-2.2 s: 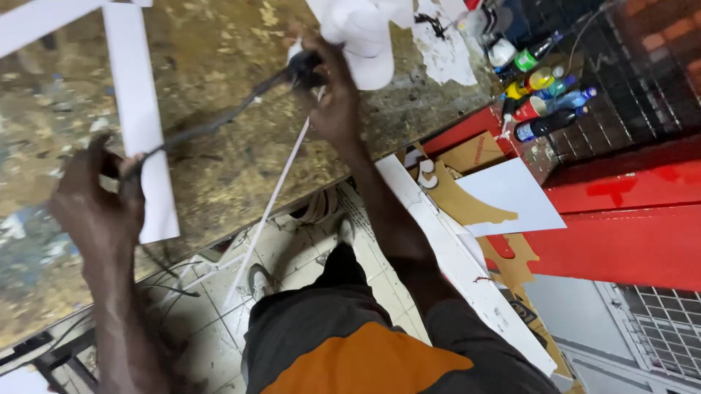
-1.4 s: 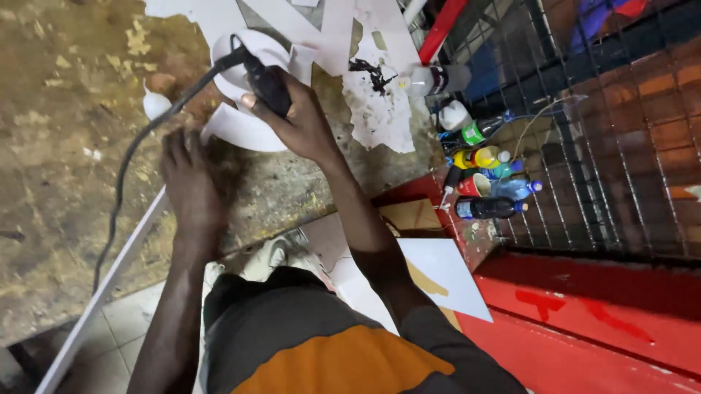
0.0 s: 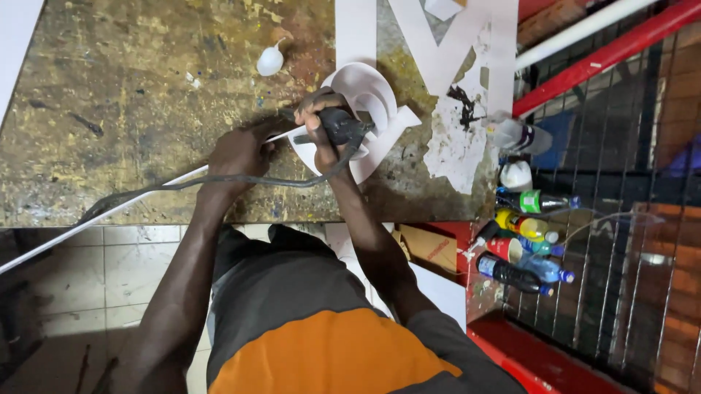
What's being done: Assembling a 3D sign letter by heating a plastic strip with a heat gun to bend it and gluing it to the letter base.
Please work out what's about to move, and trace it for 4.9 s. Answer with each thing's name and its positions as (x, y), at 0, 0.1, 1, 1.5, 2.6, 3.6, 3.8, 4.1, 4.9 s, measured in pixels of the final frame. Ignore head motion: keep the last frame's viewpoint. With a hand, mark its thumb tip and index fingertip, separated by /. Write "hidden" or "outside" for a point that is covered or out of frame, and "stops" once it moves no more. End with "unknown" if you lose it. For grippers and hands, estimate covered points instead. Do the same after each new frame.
black corded hair straightener: (335, 125) (336, 125) (326, 122) (324, 121) (325, 122) (314, 114) (317, 117) (310, 116) (308, 112)
long thin white plastic strip: (126, 205) (128, 203) (134, 200) (135, 200) (142, 200) (147, 201) (148, 198) (149, 189) (148, 180)
left hand: (273, 143)/(283, 130) (271, 147)/(280, 133) (272, 147)/(281, 137) (274, 147)/(283, 133) (273, 152)/(281, 139) (296, 138)/(294, 130) (296, 137)/(293, 127) (304, 147)/(291, 122) (292, 137)/(290, 120)
right hand: (309, 118)/(308, 115) (310, 118)/(306, 115) (302, 115)/(300, 110) (302, 113)/(299, 107) (304, 118)/(301, 110) (288, 148)/(295, 91) (317, 156)/(326, 111) (317, 156)/(327, 120) (299, 139)/(300, 86)

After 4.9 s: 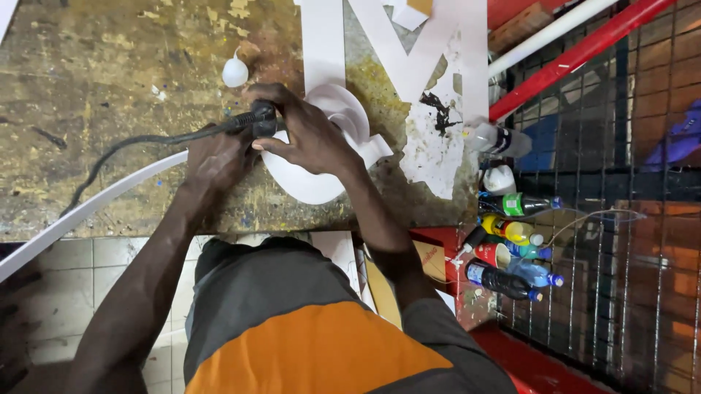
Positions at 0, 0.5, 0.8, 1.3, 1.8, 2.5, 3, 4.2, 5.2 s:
long thin white plastic strip: (107, 194) (107, 195) (110, 192) (110, 196) (113, 207) (112, 272) (110, 293) (135, 267) (250, 148)
left hand: (258, 148)/(256, 132) (262, 153)/(261, 131) (262, 155)/(259, 134) (258, 156)/(253, 142) (262, 152)/(255, 140) (260, 158)/(258, 146) (248, 160)/(261, 134) (269, 138)/(254, 147) (253, 157)/(264, 132)

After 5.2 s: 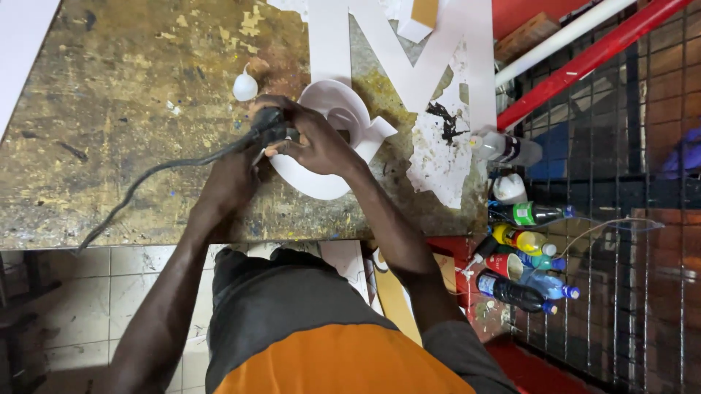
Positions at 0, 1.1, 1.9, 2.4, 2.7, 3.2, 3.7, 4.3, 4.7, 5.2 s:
black corded hair straightener: (269, 125) (269, 126) (256, 132) (158, 87) (172, 94) (173, 95) (176, 90) (172, 121) hidden hidden
long thin white plastic strip: (257, 159) (231, 230) (260, 156) (263, 153) (263, 158) (260, 159) (201, 237) (189, 242) (187, 242) (130, 248)
left hand: (260, 167)/(271, 143) (269, 177)/(272, 141) (262, 169)/(264, 146) (265, 173)/(270, 146) (264, 176)/(268, 144) (265, 168)/(267, 144) (207, 149)/(177, 108) (160, 163)/(167, 128) outside (263, 158)/(267, 139)
right hand: (263, 148)/(254, 113) (267, 151)/(258, 129) (256, 157)/(241, 112) (162, 117)/(135, 105) (193, 113)/(150, 108) (250, 136)/(237, 115) (279, 145)/(269, 139) (277, 142)/(269, 136) (285, 139)/(274, 131) (292, 140)/(287, 131)

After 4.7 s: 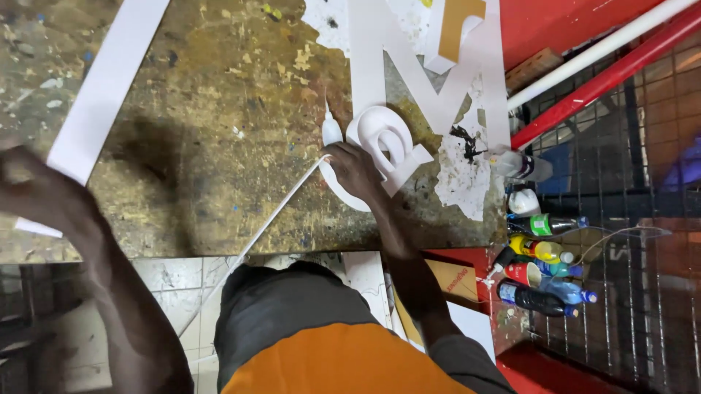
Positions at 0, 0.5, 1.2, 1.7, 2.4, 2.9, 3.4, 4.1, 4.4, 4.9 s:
white 3D letter e: (375, 155) (375, 171) (375, 191) (375, 190) (376, 189) (377, 193) (371, 200) (366, 202) stops
long thin white plastic strip: (243, 254) (198, 260) (234, 259) (334, 169) (334, 168) (336, 168) (337, 162) (333, 162) stops
small white glue bottle: (331, 130) (331, 130) (331, 130) (331, 130) (331, 130) (331, 130) (331, 130) (324, 127) (343, 121) (390, 161)
left hand: (9, 148)/(17, 150) (307, 176)/(310, 159) (320, 189)/(319, 171) (327, 197)/(325, 172) (332, 194)/(329, 168) (333, 187)/(330, 164) (335, 174)/(331, 160) (328, 172)/(329, 157) (329, 174)/(331, 158) (329, 176)/(330, 164)
right hand: (329, 159)/(320, 152) (336, 159)/(332, 152) (344, 164)/(339, 159) (344, 171)/(336, 161) (344, 174)/(335, 160) (342, 173)/(334, 156) (343, 168)/(337, 153) (316, 128)/(329, 89) (325, 121)/(329, 101) (386, 161)/(390, 150)

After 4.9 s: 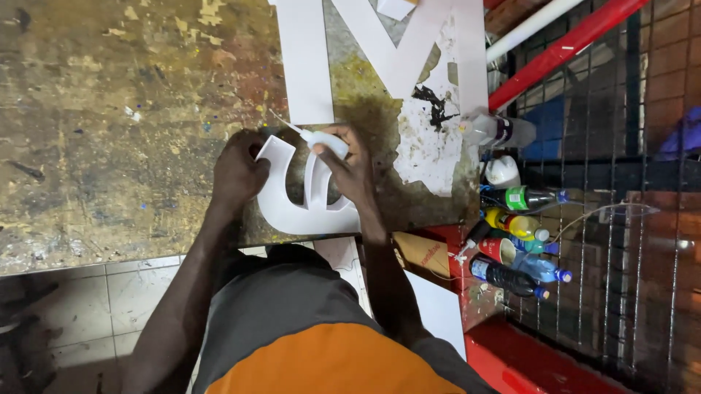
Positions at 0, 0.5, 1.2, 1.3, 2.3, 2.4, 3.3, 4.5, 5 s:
small white glue bottle: (326, 143) (315, 164) (298, 173) (298, 175) (296, 173) (296, 173) (309, 174) (257, 100) (257, 100)
right hand: (318, 145)/(327, 129) (301, 169)/(308, 152) (301, 176)/(285, 164) (300, 176)/(284, 166) (288, 177)/(283, 166) (287, 178)/(282, 165) (293, 172)/(302, 161) (275, 124)/(281, 103) (275, 143)/(268, 133)

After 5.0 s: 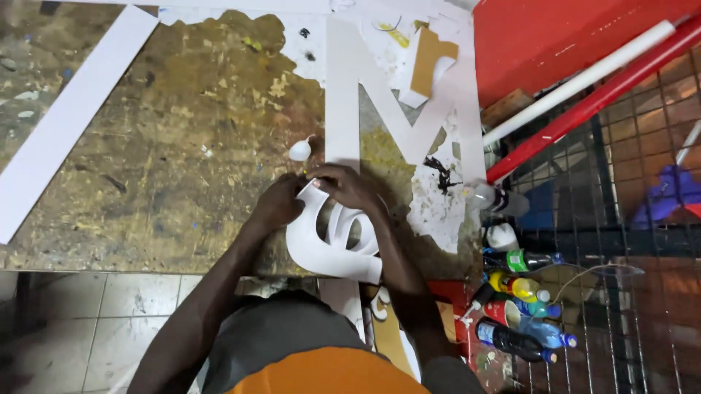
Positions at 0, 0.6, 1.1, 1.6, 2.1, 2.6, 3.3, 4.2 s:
white 3D letter e: (333, 233) (328, 237) (327, 239) (319, 249) (317, 252) (316, 254) (309, 256) (303, 260)
long thin white plastic strip: (306, 188) (304, 190) (303, 191) (147, 283) (152, 274) (162, 266) (306, 196) (303, 203)
left hand: (303, 202)/(307, 187) (303, 199)/(308, 187) (301, 199)/(308, 187) (306, 196)/(311, 186) (311, 198)/(310, 189) (303, 199)/(313, 183) (291, 204)/(292, 191) (291, 209)/(301, 186)
right hand: (312, 182)/(307, 174) (309, 188)/(308, 180) (310, 188)/(309, 180) (308, 193)/(311, 186) (314, 193)/(308, 183) (304, 193)/(311, 191) (304, 191)/(306, 177) (302, 192)/(303, 180)

